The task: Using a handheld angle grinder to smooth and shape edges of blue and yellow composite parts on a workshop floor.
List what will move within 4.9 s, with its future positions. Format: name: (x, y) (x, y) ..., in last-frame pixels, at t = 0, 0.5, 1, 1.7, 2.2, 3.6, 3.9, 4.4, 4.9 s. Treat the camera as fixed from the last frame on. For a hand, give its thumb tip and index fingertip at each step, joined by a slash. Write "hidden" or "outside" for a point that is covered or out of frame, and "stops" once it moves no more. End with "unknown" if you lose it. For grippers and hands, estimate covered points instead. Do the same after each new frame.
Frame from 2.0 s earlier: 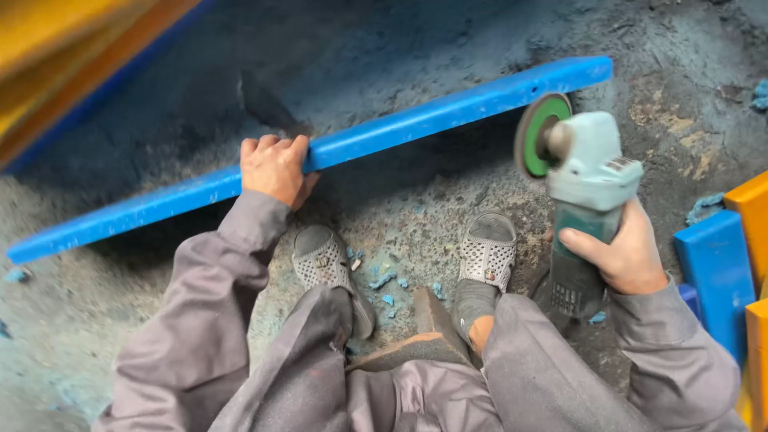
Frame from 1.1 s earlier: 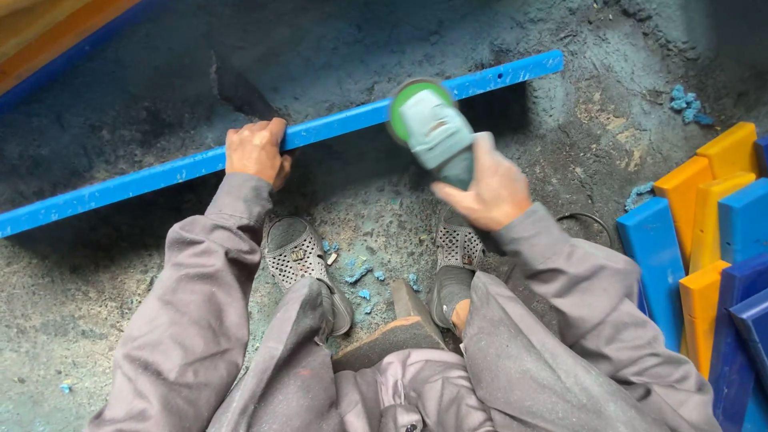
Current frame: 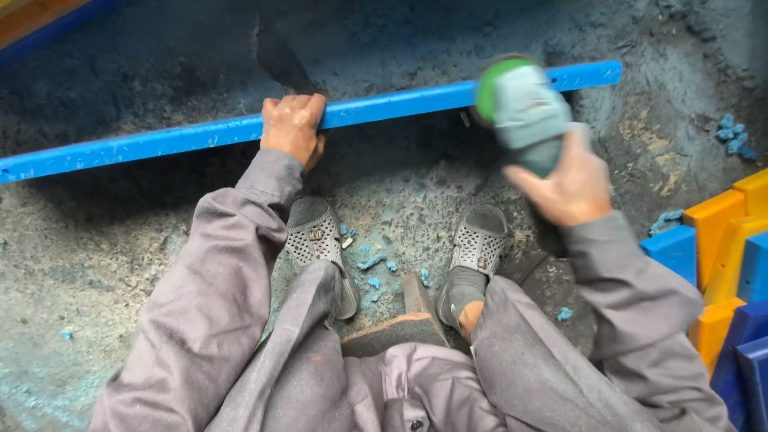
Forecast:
angle grinder with green disc: (533, 130) (485, 147) (575, 157) (522, 112) (617, 119) (660, 174) (634, 155) (427, 144) (294, 164)
long blue composite board: (300, 118) (309, 122) (302, 122) (332, 103) (324, 107) (418, 120) (412, 110) (371, 114) (342, 122)
left hand: (321, 132)/(320, 110) (323, 132)/(326, 112) (321, 138)/(323, 114) (322, 121)/(323, 90) (320, 125)/(317, 104) (443, 114)/(449, 110) (230, 154)/(225, 131) (226, 130)/(229, 133) (218, 136)/(222, 138)
right hand: (508, 169)/(559, 133) (467, 190)/(511, 152) (543, 185)/(591, 161) (502, 158)/(555, 123) (576, 158)/(633, 135) (626, 193)/(674, 175) (597, 173)/(656, 156) (418, 181)/(447, 136) (305, 202)/(309, 149)

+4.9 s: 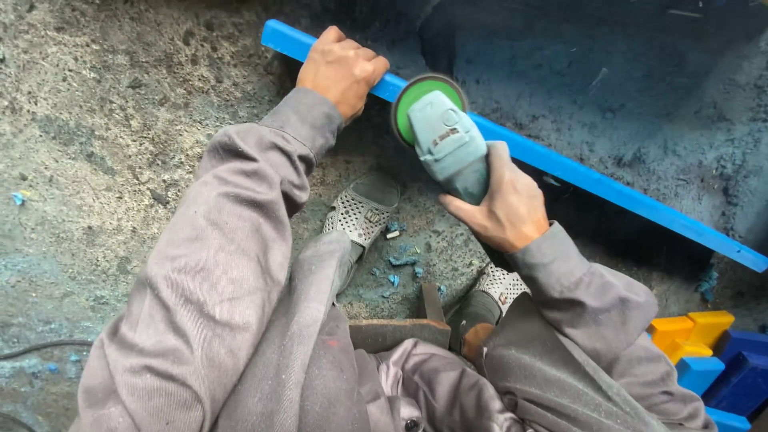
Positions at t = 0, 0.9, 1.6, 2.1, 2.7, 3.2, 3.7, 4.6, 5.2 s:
angle grinder with green disc: (456, 156) (596, 222) (665, 259) (483, 157) (551, 186) (471, 169) (313, 104) (335, 108) (458, 182)
long blue composite board: (504, 140) (517, 140) (526, 144) (538, 157) (466, 111) (434, 116) (281, 51) (281, 54) (462, 135)
left hand: (368, 71)/(369, 76) (358, 78)/(377, 58) (361, 83)/(384, 61) (360, 84)/(379, 65) (303, 47)/(312, 42) (276, 69)/(280, 34) (270, 76)/(281, 36) (272, 75)/(272, 40) (266, 55)/(275, 23)
right hand: (443, 197)/(482, 152) (564, 244)/(612, 225) (633, 269)/(677, 264) (467, 199)/(508, 156) (525, 216)/(568, 184) (454, 209)/(493, 170) (316, 152)/(343, 95) (335, 158)/(366, 103) (440, 221)/(478, 176)

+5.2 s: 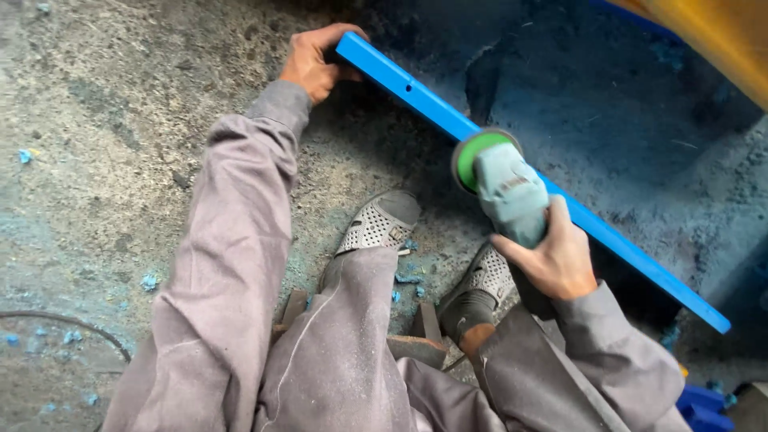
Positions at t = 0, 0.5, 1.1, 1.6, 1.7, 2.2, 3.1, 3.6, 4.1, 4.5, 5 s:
angle grinder with green disc: (516, 206) (523, 221) (700, 397) (655, 414) (653, 414) (629, 385) (639, 376) (626, 362) (630, 369) (632, 387) (622, 370)
long blue composite board: (516, 166) (510, 179) (587, 242) (551, 229) (554, 228) outside (361, 101) (471, 149) (465, 197) (479, 215) (480, 208)
left hand: (347, 66)/(366, 40) (353, 75)/(365, 53) (484, 188)/(509, 160) (587, 269)/(607, 253) (589, 267)/(609, 253) outside (241, 38)/(256, 38) (475, 143)/(483, 96) (454, 216)/(470, 198) (464, 222)/(479, 203) (468, 217)/(483, 198)
right hand: (494, 241)/(535, 203) (503, 255)/(542, 215) (681, 405)/(684, 390) (656, 420)/(642, 399) (653, 419)/(640, 398) (633, 389)/(624, 370) (634, 382)/(630, 367) (624, 366)/(625, 350) (632, 375)/(625, 352) (634, 408)/(622, 363) (634, 395)/(612, 337)

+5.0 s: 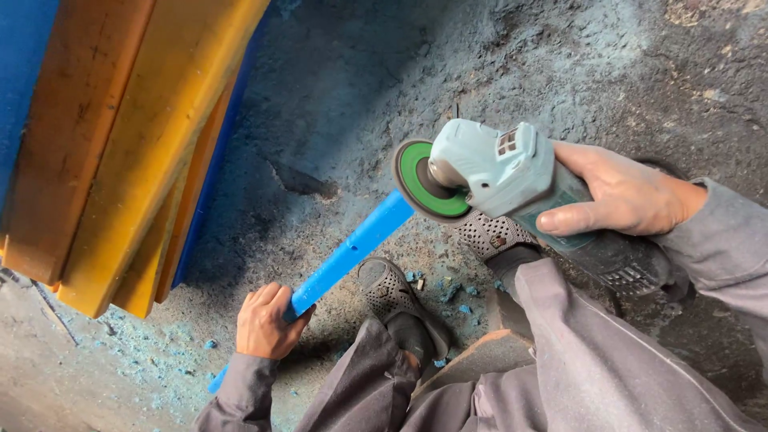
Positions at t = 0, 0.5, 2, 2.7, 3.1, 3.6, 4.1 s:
angle grinder with green disc: (534, 192) (543, 173) (562, 128) (354, 216) (375, 170) (451, 61) (350, 151)
long blue composite board: (318, 283) (314, 286) (314, 216) (313, 218) (310, 214) (304, 227) (311, 198)
left hand: (311, 308)/(288, 306) (307, 313)/(279, 315) (346, 207)/(328, 188) (282, 278)/(269, 259) (282, 272)/(270, 253) (288, 278)/(272, 259) (288, 258)/(272, 244)
right hand: (545, 222)/(505, 165) (557, 198)/(522, 161) (563, 181)/(544, 136) (381, 256)/(376, 205) (401, 215)/(401, 157) (455, 120)/(472, 54) (383, 191)/(378, 127)

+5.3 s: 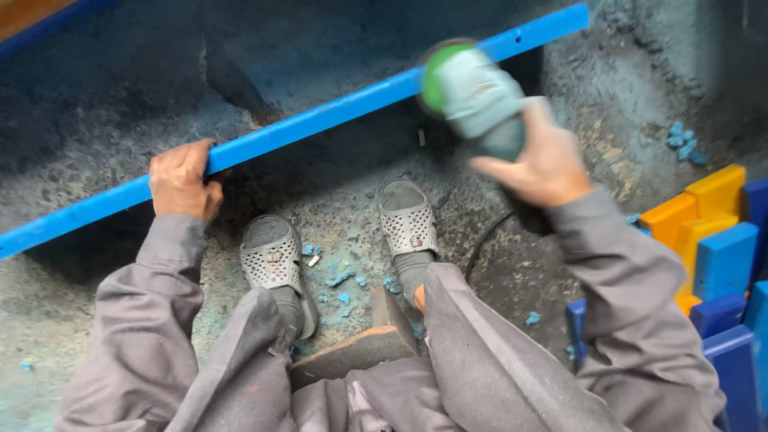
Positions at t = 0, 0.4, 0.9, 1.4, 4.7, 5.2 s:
angle grinder with green disc: (486, 114) (639, 65) (465, 152) (222, 247) (209, 228) (357, 158)
long blue composite board: (288, 132) (277, 148) (263, 179) (216, 208) hidden (258, 171)
left hand: (217, 173)/(212, 145) (224, 191)/(220, 159) (158, 247)/(151, 231) (161, 237)/(159, 234) unknown
right hand: (478, 160)/(517, 112) (603, 107)/(651, 71) (455, 186)/(477, 139) (246, 279)/(226, 230) (235, 253)/(214, 213) (363, 187)/(353, 139)

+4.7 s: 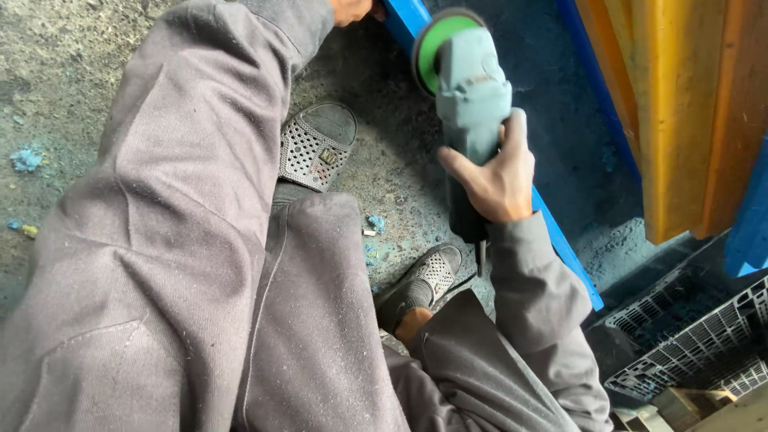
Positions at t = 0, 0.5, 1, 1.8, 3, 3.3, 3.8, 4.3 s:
angle grinder with green disc: (472, 120) (535, 242) (509, 153) (498, 146) (560, 306) (550, 343) (522, 362) (481, 397)
long blue composite board: hidden (477, 124) (462, 55) (458, 37) (506, 152) (521, 176) (547, 225) (561, 231)
right hand: (448, 157)/(495, 129) (514, 254)/(542, 231) (481, 178)/(523, 153) (466, 171)/(507, 135) (542, 304)/(566, 301) (545, 343)/(554, 336) (521, 372)/(517, 353) (484, 404)/(477, 382)

